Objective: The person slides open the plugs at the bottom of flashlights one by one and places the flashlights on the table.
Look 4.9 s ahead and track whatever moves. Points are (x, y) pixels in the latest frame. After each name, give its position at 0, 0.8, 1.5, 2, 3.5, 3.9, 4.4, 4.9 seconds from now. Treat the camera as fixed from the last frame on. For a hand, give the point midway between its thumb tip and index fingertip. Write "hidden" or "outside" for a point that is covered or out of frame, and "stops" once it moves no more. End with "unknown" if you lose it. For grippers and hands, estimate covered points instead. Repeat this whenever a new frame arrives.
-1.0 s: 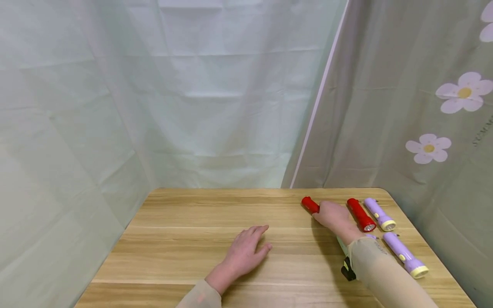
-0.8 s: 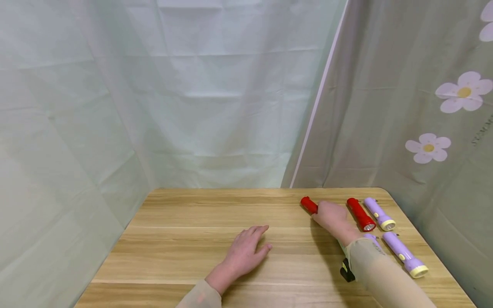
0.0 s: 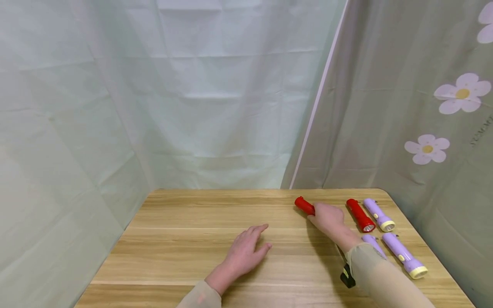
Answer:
red flashlight: (310, 210) (301, 208) (294, 214) (289, 219) (279, 220) (278, 221) stops
left hand: (261, 235) (259, 223) (256, 216) (256, 212) (260, 213) (259, 214) stops
right hand: (305, 217) (293, 215) (285, 218) (279, 222) (270, 224) stops

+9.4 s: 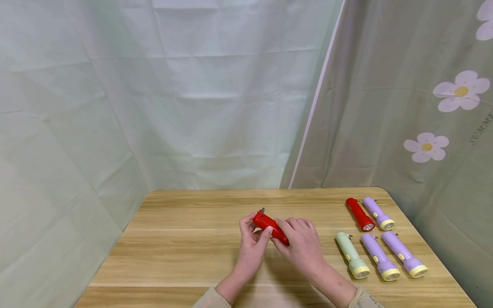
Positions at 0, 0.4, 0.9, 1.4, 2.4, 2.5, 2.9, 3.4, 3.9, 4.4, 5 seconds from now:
right hand: (266, 231) (266, 231) (266, 231) (266, 232) (266, 231) (266, 231) (266, 230) (269, 230) (270, 230) (272, 229) (276, 227)

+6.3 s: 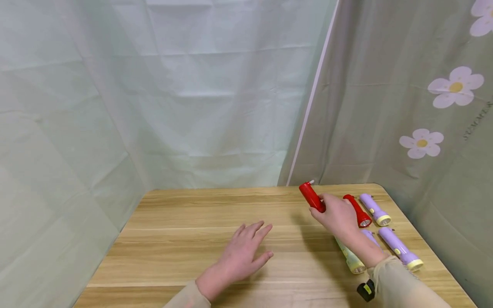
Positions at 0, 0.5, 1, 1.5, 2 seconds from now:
red flashlight: (315, 200) (328, 193) (334, 200) (332, 205) (331, 206)
left hand: (263, 240) (270, 243) (277, 245) (277, 246) unknown
right hand: (307, 205) (322, 198) (328, 207) (326, 213) (325, 215)

